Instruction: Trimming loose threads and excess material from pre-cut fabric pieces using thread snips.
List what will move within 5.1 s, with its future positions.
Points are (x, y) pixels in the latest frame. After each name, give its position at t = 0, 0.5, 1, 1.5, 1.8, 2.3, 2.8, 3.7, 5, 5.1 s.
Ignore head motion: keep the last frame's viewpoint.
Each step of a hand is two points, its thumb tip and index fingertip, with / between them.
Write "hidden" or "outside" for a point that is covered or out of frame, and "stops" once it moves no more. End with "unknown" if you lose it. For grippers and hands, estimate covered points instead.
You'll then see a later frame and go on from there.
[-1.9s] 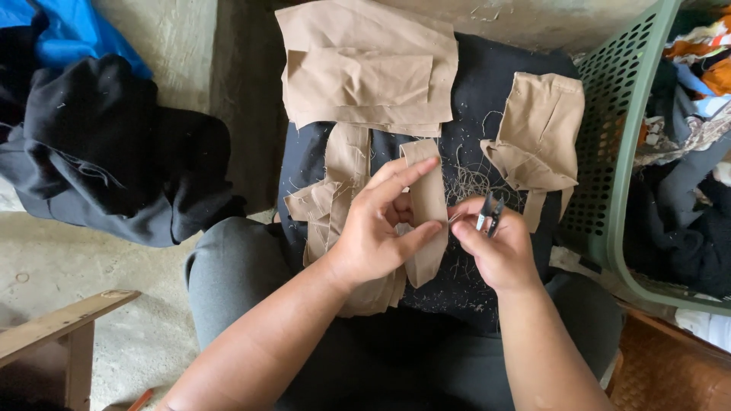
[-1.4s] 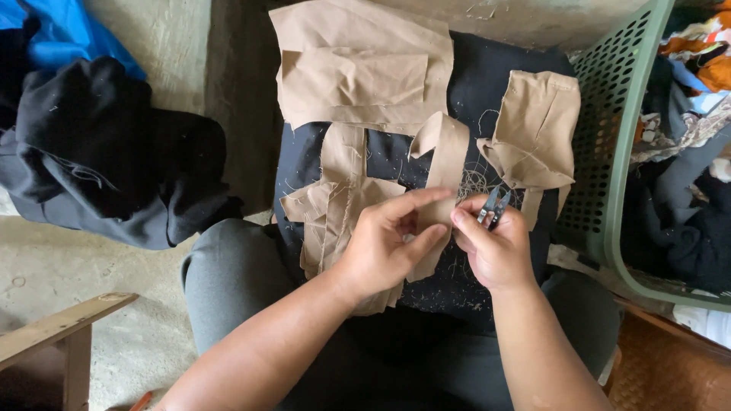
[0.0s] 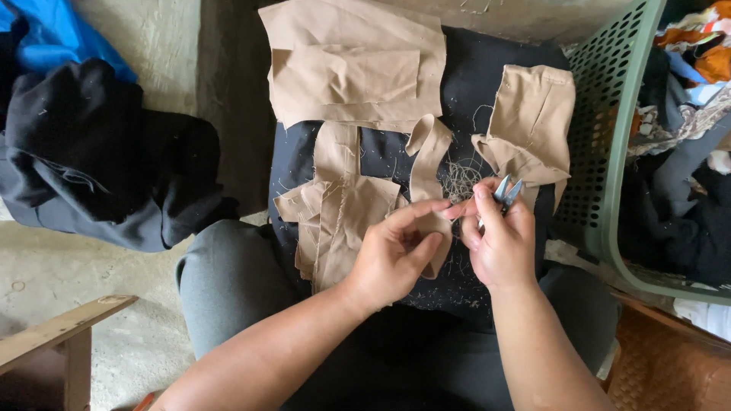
black metal thread snips: (501, 200) (503, 197) (513, 191) (529, 189) (536, 187) (594, 183) (539, 198) (443, 204) (536, 192) (541, 192)
long narrow tan fabric strip: (426, 188) (423, 188) (429, 195) (434, 202) (428, 206) (366, 168) (349, 142) (343, 131) stops
left hand: (438, 236)/(444, 203) (438, 229)/(440, 213) (446, 248)/(447, 212) (448, 268)/(454, 200) (439, 268)/(445, 188) (384, 201)/(368, 127) (364, 172)/(359, 123) (373, 204)/(371, 176) (345, 155)/(298, 115) (347, 154)/(309, 123)
right hand: (481, 189)/(477, 189) (478, 189)/(474, 188) (490, 183)/(487, 180) (510, 176)/(508, 175) (521, 172)/(519, 171) (590, 163)/(579, 167) (518, 175)/(586, 142) (427, 196)/(426, 196) (504, 178)/(522, 155) (506, 176)/(524, 155)

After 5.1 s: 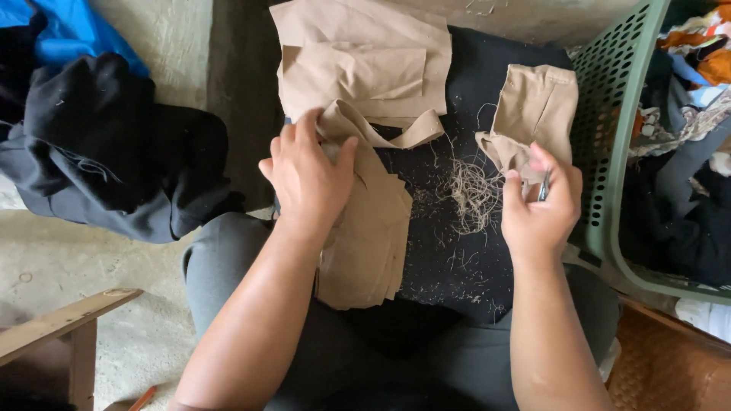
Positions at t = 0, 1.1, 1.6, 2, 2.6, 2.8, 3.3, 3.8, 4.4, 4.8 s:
black metal thread snips: (544, 188) (471, 221) (459, 230) (452, 245) (486, 215) (492, 210) (511, 190) (540, 214) (588, 192) (580, 178)
long narrow tan fabric strip: (348, 123) (427, 191) (427, 191) (417, 196) (424, 201) (422, 201) (368, 164) (335, 156) (357, 160) (352, 156)
left hand: (353, 149)/(316, 118) (433, 206)/(433, 207) (435, 205)/(443, 190) (425, 203)/(434, 196) (454, 230)/(447, 197) (446, 221)/(443, 188) (364, 142)/(344, 96) (305, 113)/(274, 81) (313, 116)/(279, 84) (300, 112)/(255, 78)
right hand: (510, 172)/(527, 152) (442, 232)/(431, 197) (430, 242)/(443, 243) (429, 255)/(445, 262) (444, 212)/(445, 212) (451, 207)/(451, 210) (491, 187)/(489, 190) (509, 222)/(508, 227) (604, 174)/(592, 178) (565, 170)/(561, 179)

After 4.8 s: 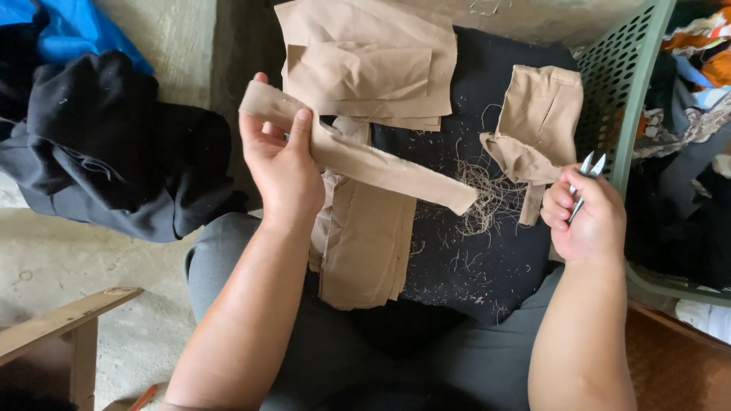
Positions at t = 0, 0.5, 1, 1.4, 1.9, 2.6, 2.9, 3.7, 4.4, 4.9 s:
black metal thread snips: (585, 180) (556, 188) (529, 201) (491, 210) (490, 210) (480, 207) (482, 205) (500, 237) (551, 188) (642, 189)
long narrow tan fabric strip: (356, 158) (365, 134) (417, 171) (437, 196) (434, 188) (433, 181) (421, 170) (378, 178) (401, 173) (397, 173)
left hand: (305, 113)/(260, 78) (387, 161)/(379, 130) (434, 215)/(428, 151) (447, 236)/(448, 177) (447, 220)/(436, 155) (423, 203)/(428, 172) (419, 195)/(437, 190) (381, 190)/(394, 160) (394, 218)/(381, 218) (373, 207)/(367, 214)
right hand: (570, 173)/(566, 181) (530, 187)/(512, 197) (500, 188)/(508, 166) (456, 208)/(458, 203) (451, 207)/(453, 209) (454, 208)/(450, 211) (455, 209)/(449, 211) (470, 240)/(468, 252) (531, 183)/(525, 193) (617, 178)/(610, 186)

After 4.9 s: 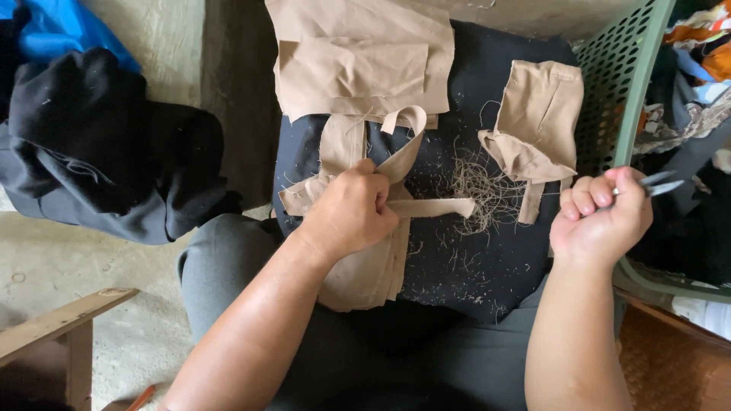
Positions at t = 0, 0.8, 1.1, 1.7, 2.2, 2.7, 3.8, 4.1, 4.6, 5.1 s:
black metal thread snips: (644, 186) (522, 196) (479, 205) (433, 237) (477, 211) (483, 209) (490, 197) (489, 198) (509, 195) (465, 213)
long narrow tan fabric strip: (395, 171) (384, 148) (404, 153) (408, 191) (423, 196) (421, 194) (419, 195) (415, 190) (401, 179) (413, 184)
left hand: (372, 206)/(365, 213) (387, 182)/(395, 175) (395, 185)/(423, 163) (418, 203)/(433, 167) (430, 221)/(441, 181) (426, 221)/(437, 177) (442, 223)/(431, 162) (443, 217)/(445, 191) (408, 190)/(402, 150) (428, 214)/(431, 148)
right hand: (619, 175)/(612, 184) (489, 186)/(492, 180) (454, 195)/(453, 184) (400, 241)/(412, 247) (446, 213)/(439, 209) (449, 216)/(443, 208) (465, 195)/(463, 194) (466, 194)/(463, 192) (497, 186)/(495, 190) (436, 223)/(434, 218)

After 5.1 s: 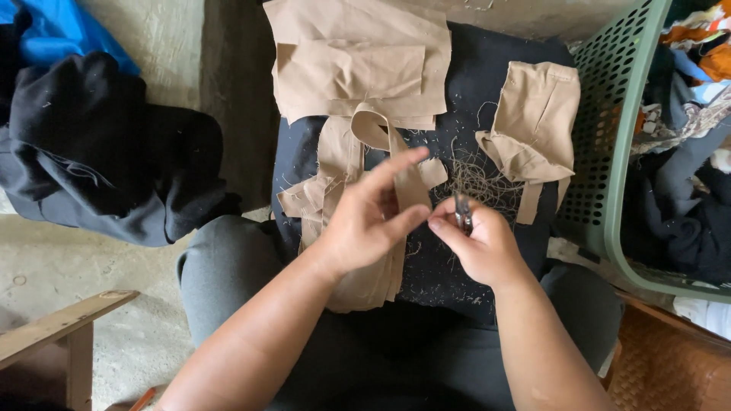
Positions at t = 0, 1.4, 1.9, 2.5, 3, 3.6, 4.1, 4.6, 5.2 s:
black metal thread snips: (463, 213) (500, 194) (486, 224) (490, 205) (500, 203) (480, 210) (474, 208) (480, 206) (483, 213)
long narrow tan fabric strip: (409, 185) (383, 181) (413, 197) (417, 185) (418, 202) (419, 190) (417, 188) (415, 182) (414, 179)
left hand: (424, 215)/(426, 149) (391, 203)/(400, 145) (426, 211)/(413, 133) (442, 224)/(446, 213) (436, 229)/(441, 190) (409, 204)/(409, 159) (429, 227)/(421, 150) (419, 221)/(414, 143) (419, 221)/(417, 149)
right hand: (433, 224)/(431, 219) (472, 200)/(471, 197) (454, 229)/(448, 230) (461, 209)/(457, 212) (483, 200)/(477, 205) (456, 222)/(450, 230) (454, 211)/(449, 209) (455, 214)/(450, 217) (458, 218)/(454, 220)

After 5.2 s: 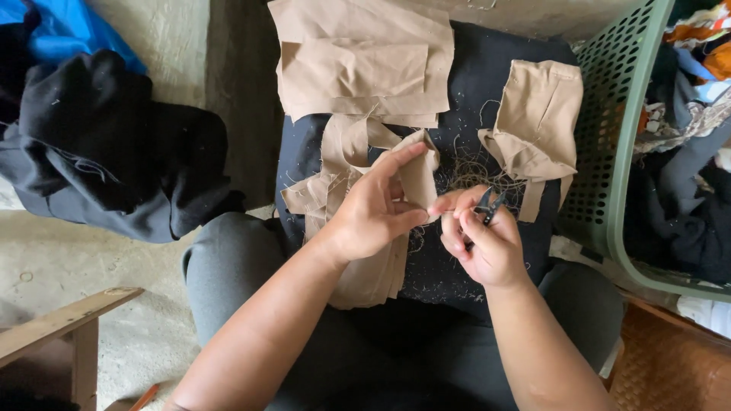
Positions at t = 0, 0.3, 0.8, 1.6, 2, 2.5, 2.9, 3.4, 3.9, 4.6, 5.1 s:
black metal thread snips: (485, 210) (482, 205) (504, 207) (516, 200) (479, 208) (472, 203) (479, 205) (490, 200) (468, 211) (543, 190) (462, 218)
long narrow tan fabric strip: (417, 177) (416, 177) (415, 175) (411, 167) (418, 174) (423, 179) (423, 179) (415, 170) (413, 165) (398, 158) (406, 161)
left hand: (422, 218)/(420, 146) (418, 209)/(418, 140) (417, 213)/(414, 131) (418, 206)/(409, 123) (424, 215)/(420, 130) (425, 217)/(425, 131) (426, 217)/(428, 134) (421, 207)/(411, 122) (427, 198)/(395, 124) (422, 194)/(376, 113) (424, 196)/(381, 116)
right hand: (461, 215)/(457, 218) (452, 212)/(448, 217) (467, 202)/(470, 181) (489, 199)/(475, 204) (441, 223)/(439, 215) (448, 211)/(443, 213) (447, 211)/(445, 224) (457, 211)/(450, 199) (429, 210)/(427, 216) (505, 181)/(514, 167) (424, 215)/(425, 218)

